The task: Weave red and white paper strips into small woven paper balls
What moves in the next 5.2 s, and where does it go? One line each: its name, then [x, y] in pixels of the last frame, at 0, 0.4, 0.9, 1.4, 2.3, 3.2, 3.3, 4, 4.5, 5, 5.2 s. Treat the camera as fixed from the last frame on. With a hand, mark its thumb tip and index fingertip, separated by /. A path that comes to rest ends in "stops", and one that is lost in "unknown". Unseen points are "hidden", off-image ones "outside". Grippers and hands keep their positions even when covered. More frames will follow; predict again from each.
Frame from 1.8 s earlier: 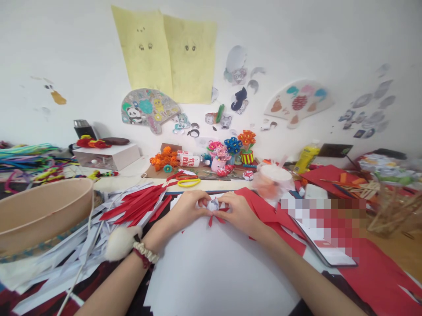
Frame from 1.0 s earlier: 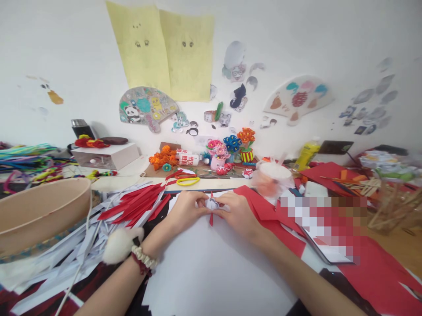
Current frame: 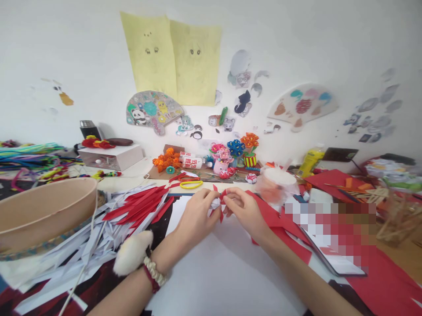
red and white woven paper ball: [216, 202] [215, 200] [217, 202] [217, 202] [218, 201] [222, 211] [222, 210] [220, 202] [217, 200] [221, 198] [230, 202]
left hand: [217, 207]/[222, 202] [221, 202]/[218, 191] [219, 205]/[222, 199] [214, 210]/[222, 203] [221, 212]/[225, 196] [220, 218]/[224, 210] [224, 218]/[226, 206] [223, 212]/[221, 195] [214, 205]/[217, 198] [221, 205]/[220, 191] [223, 208]/[224, 190]
right hand: [224, 197]/[223, 193] [222, 201]/[225, 203] [226, 203]/[226, 207] [226, 208]/[223, 215] [227, 200]/[227, 202] [224, 207]/[229, 207] [225, 204]/[230, 206] [226, 200]/[229, 200] [224, 203]/[227, 205] [227, 199]/[230, 199] [228, 203]/[233, 198]

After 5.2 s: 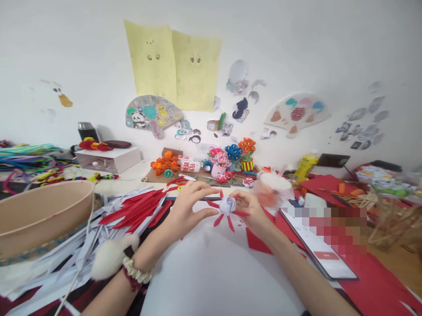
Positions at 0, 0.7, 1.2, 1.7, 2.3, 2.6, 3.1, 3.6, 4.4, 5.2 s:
red and white woven paper ball: [228, 205] [229, 220] [229, 224] [229, 226] [229, 206] [224, 203] [215, 207] stops
left hand: [221, 212]/[223, 194] [231, 236]/[237, 215] [234, 238]/[235, 222] [233, 237]/[233, 224] [215, 206]/[217, 202] [210, 203]/[211, 205] [210, 204]/[207, 205] [214, 211]/[216, 214] [213, 215]/[213, 208] [217, 223]/[215, 224]
right hand: [226, 206]/[231, 202] [228, 220]/[230, 213] [230, 229]/[229, 220] [227, 231]/[229, 224] [232, 206]/[235, 202] [236, 192]/[233, 185] [217, 212]/[219, 197] [216, 216]/[218, 214] [217, 216]/[217, 208] [223, 224]/[220, 228]

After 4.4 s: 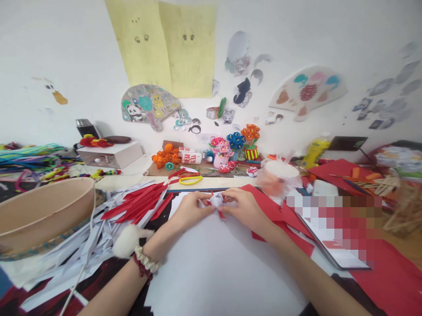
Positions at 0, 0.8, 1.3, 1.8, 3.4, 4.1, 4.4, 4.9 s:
left hand: [214, 207]/[214, 200] [218, 215]/[216, 216] [219, 216]/[217, 215] [218, 216]/[218, 216] [217, 216]/[212, 223] [212, 208]/[215, 211] stops
right hand: [218, 208]/[217, 200] [224, 216]/[221, 219] [223, 215]/[220, 218] [222, 214]/[222, 219] [207, 223]/[201, 214] [217, 209]/[214, 204] stops

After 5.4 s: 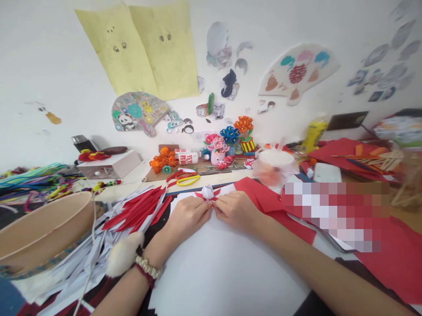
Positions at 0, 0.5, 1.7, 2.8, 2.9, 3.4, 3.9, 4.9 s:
left hand: [211, 209]/[210, 211] [212, 212]/[205, 221] [211, 208]/[212, 206] [214, 210]/[211, 213] [215, 211]/[213, 213] [210, 206]/[212, 209] stops

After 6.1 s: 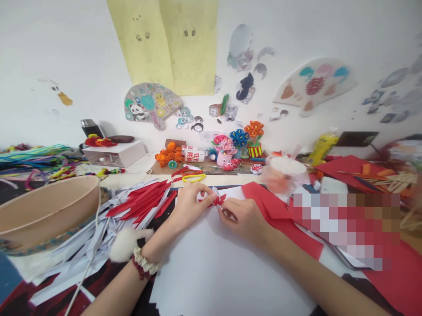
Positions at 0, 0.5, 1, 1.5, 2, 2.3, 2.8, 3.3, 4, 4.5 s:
left hand: [215, 195]/[212, 199] [220, 206]/[214, 204] [214, 200]/[211, 201] [215, 198]/[212, 203] [217, 202]/[214, 201] [216, 201]/[214, 203] [213, 203]/[212, 204] [215, 198]/[212, 203] [212, 193]/[209, 199] [215, 194]/[212, 199]
right hand: [222, 208]/[225, 217] [222, 209]/[225, 218] [222, 208]/[228, 217] [222, 210]/[228, 217] [222, 212]/[229, 219] [223, 212]/[229, 217] [223, 212]/[227, 220] [223, 216]/[225, 224] [220, 220]/[224, 228] [220, 208]/[236, 219]

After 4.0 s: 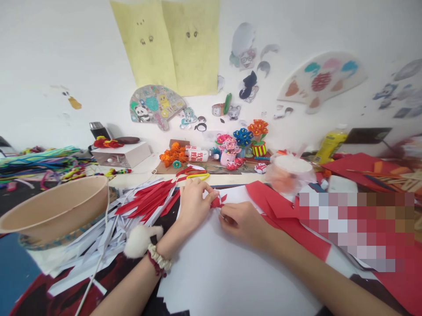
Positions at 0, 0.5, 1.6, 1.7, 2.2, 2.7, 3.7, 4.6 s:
red and white woven paper ball: [218, 199] [216, 199] [222, 199] [221, 197] [220, 192] stops
left hand: [217, 192]/[213, 197] [219, 192]/[216, 198] [224, 214]/[221, 208] [223, 213]/[218, 210] [222, 199]/[225, 198] [220, 198]/[224, 198] [222, 206]/[218, 210] [220, 203]/[220, 208]
right hand: [225, 218]/[229, 227] [225, 207]/[241, 217] [222, 214]/[228, 215] [223, 213]/[227, 213] [227, 200]/[224, 199] [228, 200]/[226, 200] [228, 204]/[231, 212] [228, 203]/[225, 210]

